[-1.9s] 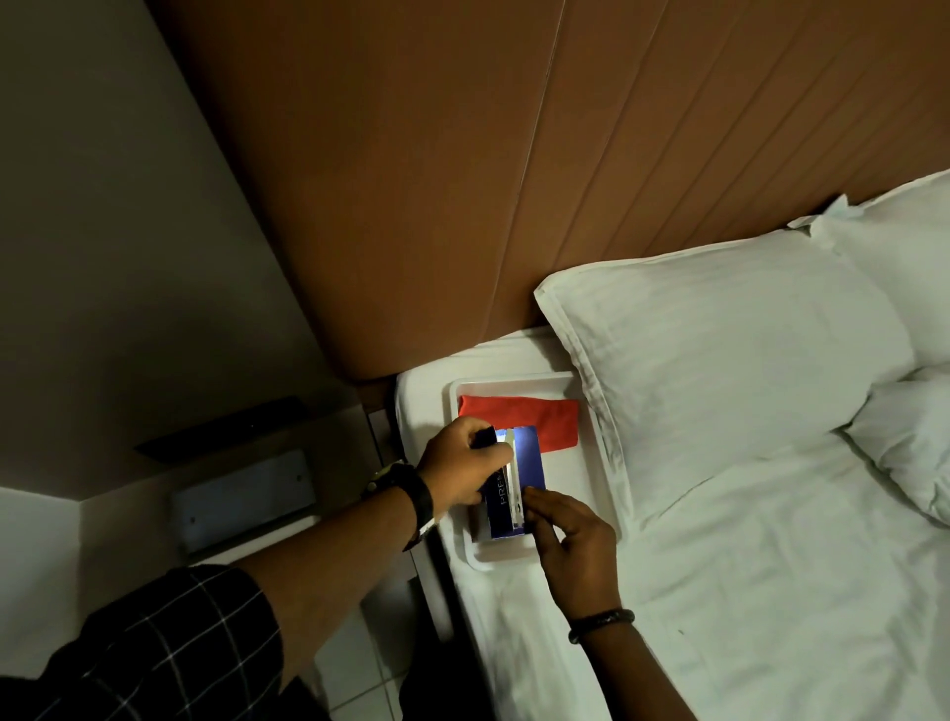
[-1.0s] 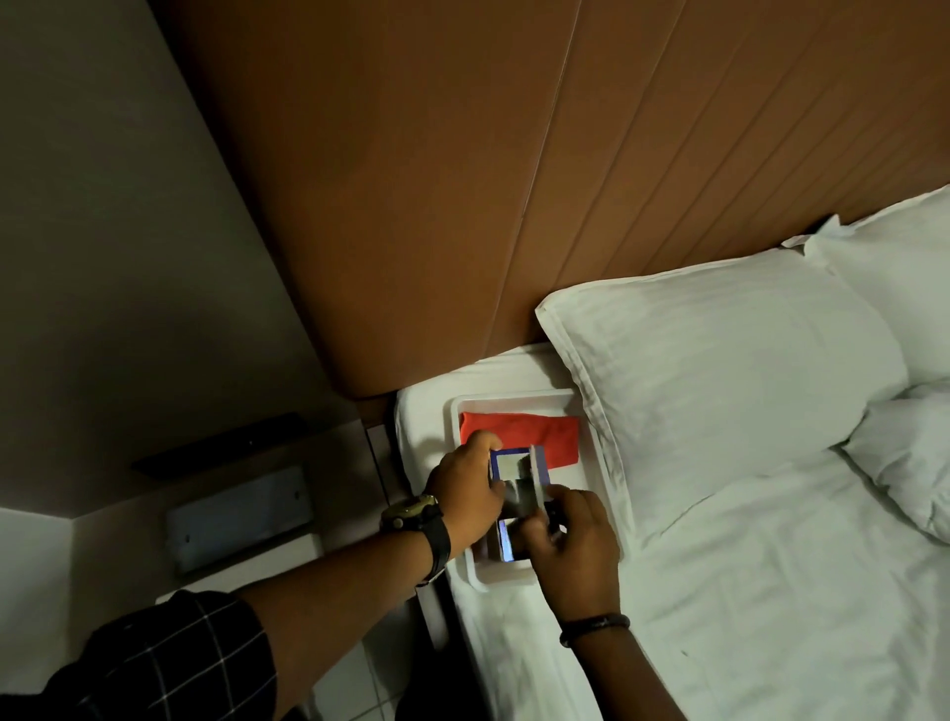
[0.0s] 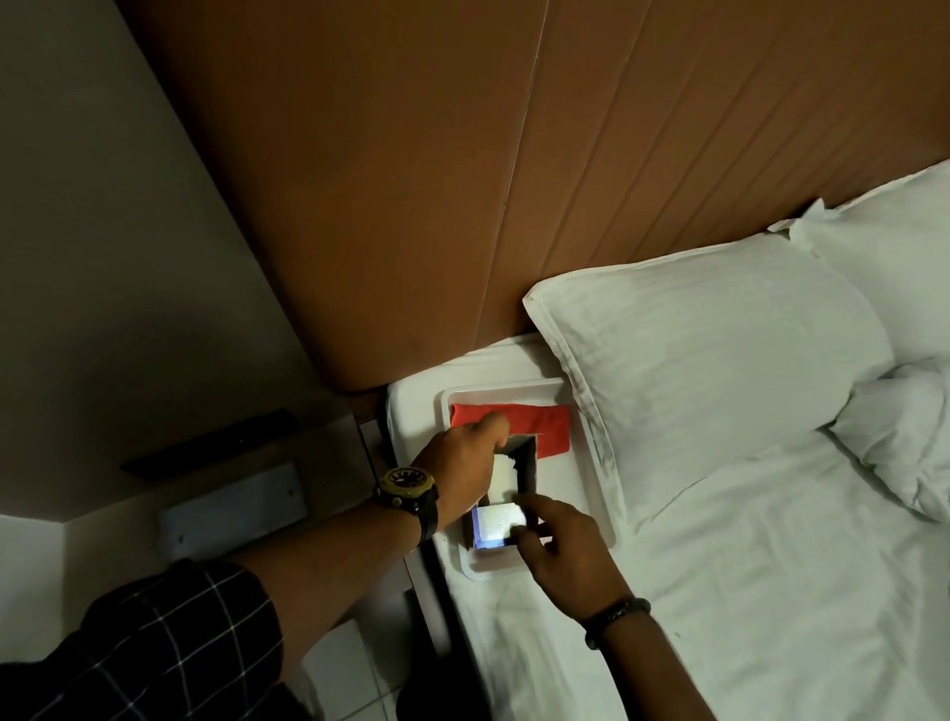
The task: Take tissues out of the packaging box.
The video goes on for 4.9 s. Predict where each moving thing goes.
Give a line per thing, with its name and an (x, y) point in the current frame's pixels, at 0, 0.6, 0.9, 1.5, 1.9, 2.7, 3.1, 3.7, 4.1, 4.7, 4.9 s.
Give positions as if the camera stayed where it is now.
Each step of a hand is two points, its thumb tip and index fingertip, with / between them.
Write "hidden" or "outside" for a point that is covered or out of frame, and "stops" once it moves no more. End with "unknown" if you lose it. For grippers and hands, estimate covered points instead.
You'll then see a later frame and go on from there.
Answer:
blue and red cardboard tissue carton: (502, 494) (499, 499) (502, 501) (516, 457) (504, 499) (522, 483) (519, 490) (517, 470) (525, 475) (506, 485) (513, 480)
stack of white tissues: (503, 479) (503, 479) (503, 479) (494, 460) (516, 447) (647, 536) (561, 590) (557, 577) (561, 572) (547, 571) (543, 570)
left hand: (475, 447)/(492, 445) (508, 550)/(490, 418) (488, 575)/(486, 421) (493, 562)/(504, 429) (516, 556)/(501, 424) (525, 554)/(489, 413) (508, 574)/(488, 420) (529, 531)/(468, 401) (537, 534)/(499, 427) (480, 468)/(476, 435) (485, 452)/(493, 428)
right hand: (518, 527)/(509, 495) (501, 559)/(503, 557) (535, 567)/(517, 558) (498, 479)/(513, 468) (530, 480)/(551, 432) (683, 535)/(680, 483) (565, 552)/(561, 515) (571, 534)/(566, 479) (567, 534)/(558, 473) (553, 531)/(537, 471) (555, 532)/(547, 469)

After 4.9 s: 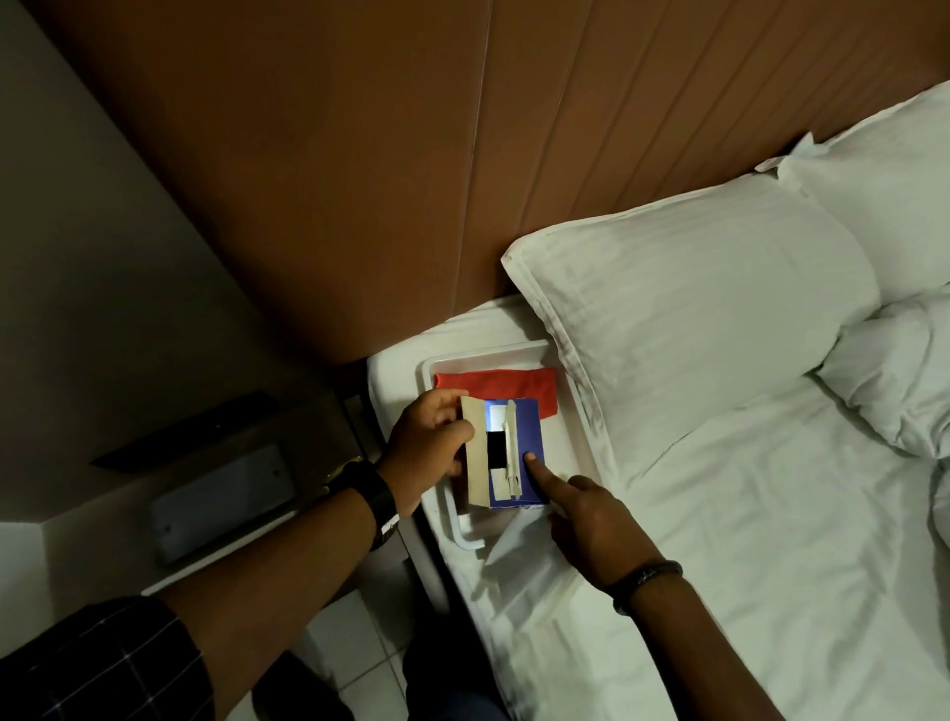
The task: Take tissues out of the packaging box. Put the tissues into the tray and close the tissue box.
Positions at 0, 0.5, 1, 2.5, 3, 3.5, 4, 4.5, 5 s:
blue and red cardboard tissue carton: (499, 453) (523, 453) (558, 457) (527, 478) (493, 479) (493, 479) (493, 479) hidden hidden
stack of white tissues: (527, 565) (547, 562) (605, 603) (556, 561) (542, 471) (297, 422) (192, 532) (187, 508) (175, 511)
left hand: (469, 425)/(476, 399) (532, 433)/(519, 399) (571, 424)/(552, 403) (501, 540)/(503, 437) (493, 400)/(479, 398) (181, 380)/(297, 391) (185, 536)/(192, 528) (180, 521)/(167, 500) (224, 531)/(182, 472)
right hand: (546, 501)/(534, 437) (574, 513)/(564, 439) (604, 538)/(569, 460) (596, 532)/(575, 494) (588, 452)/(578, 400) (408, 406)/(402, 360) (284, 501)/(285, 460) (250, 480)/(251, 457) (223, 496)/(224, 460)

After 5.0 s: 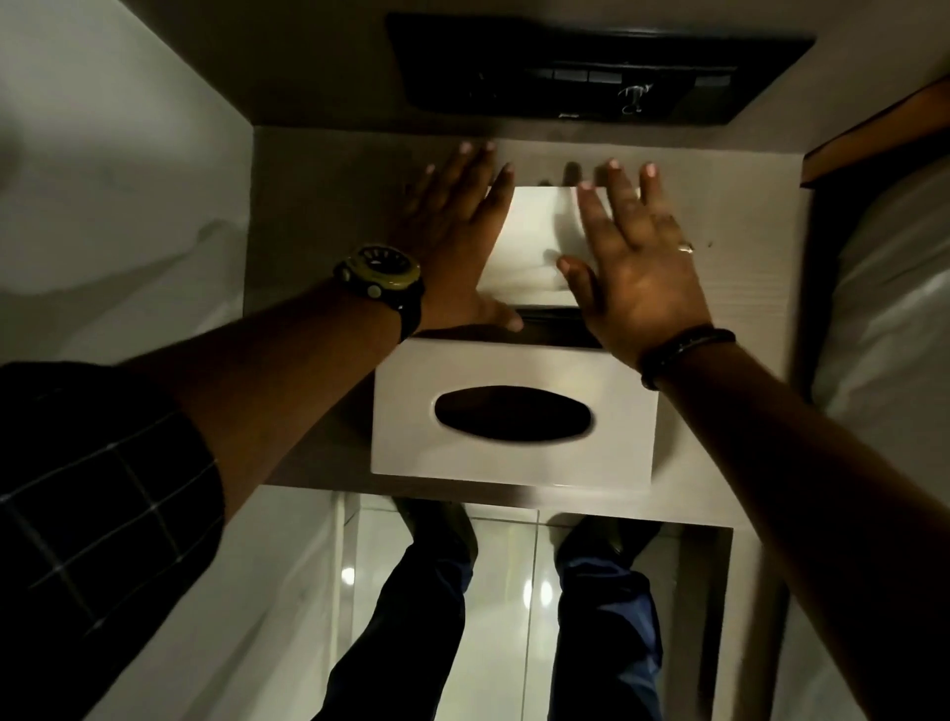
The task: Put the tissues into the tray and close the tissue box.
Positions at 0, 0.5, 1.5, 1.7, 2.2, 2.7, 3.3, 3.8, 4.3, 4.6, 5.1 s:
stack of white tissues: (531, 245) (538, 247) (545, 325) stops
white tissue box cover with oval slot: (514, 413) (514, 413) (513, 417) (524, 392) (538, 224) (536, 291) (533, 289) (531, 295) (532, 307) (532, 310) (529, 314)
left hand: (519, 316)/(503, 162) (518, 320)/(506, 200) (426, 396)/(408, 410) (429, 369)/(408, 375) (448, 176)/(398, 193) (444, 264)/(413, 280) (430, 260)/(407, 278) (432, 277)/(401, 283) (431, 289)/(399, 303) (430, 289)/(401, 302) (482, 345)/(417, 253)
right hand: (563, 256)/(589, 183) (542, 286)/(567, 207) (619, 416)/(619, 441) (648, 400)/(636, 416) (651, 227)/(662, 264) (647, 298)/(656, 326) (648, 299)/(652, 326) (642, 299)/(652, 332) (649, 312)/(662, 338) (648, 318)/(660, 348) (628, 327)/(667, 271)

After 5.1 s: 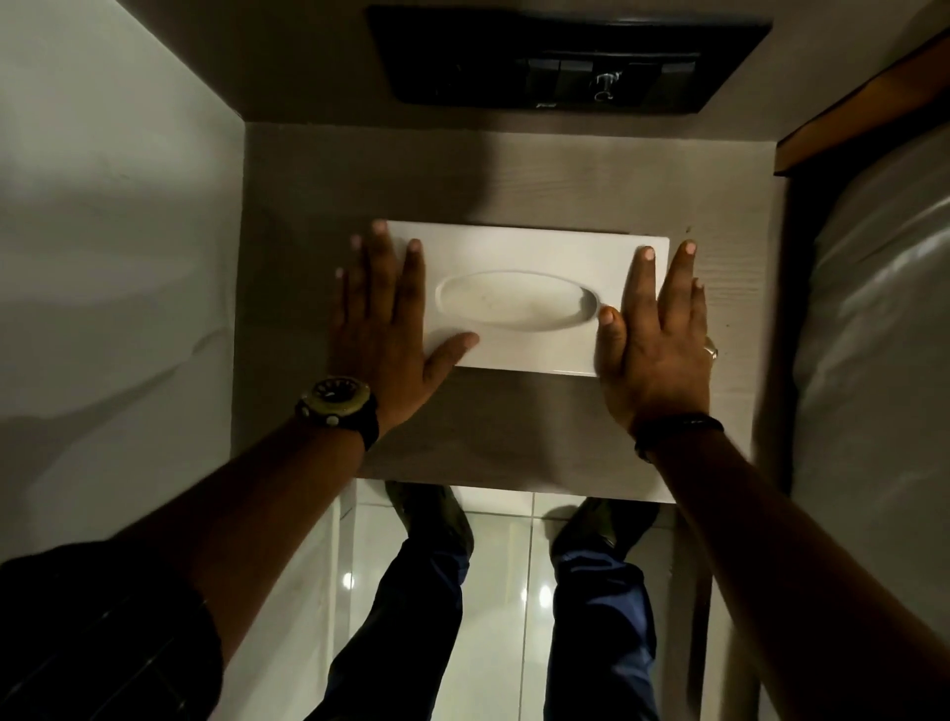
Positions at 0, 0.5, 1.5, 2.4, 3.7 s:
stack of white tissues: (517, 300) (517, 300) (517, 300) (517, 300) (451, 292)
left hand: (471, 328)/(408, 240) (491, 356)/(437, 231) (493, 348)/(427, 225) stops
right hand: (612, 309)/(649, 256) (591, 303)/(632, 250) (488, 297)/(488, 280) (504, 280)/(466, 230) (507, 270)/(490, 203)

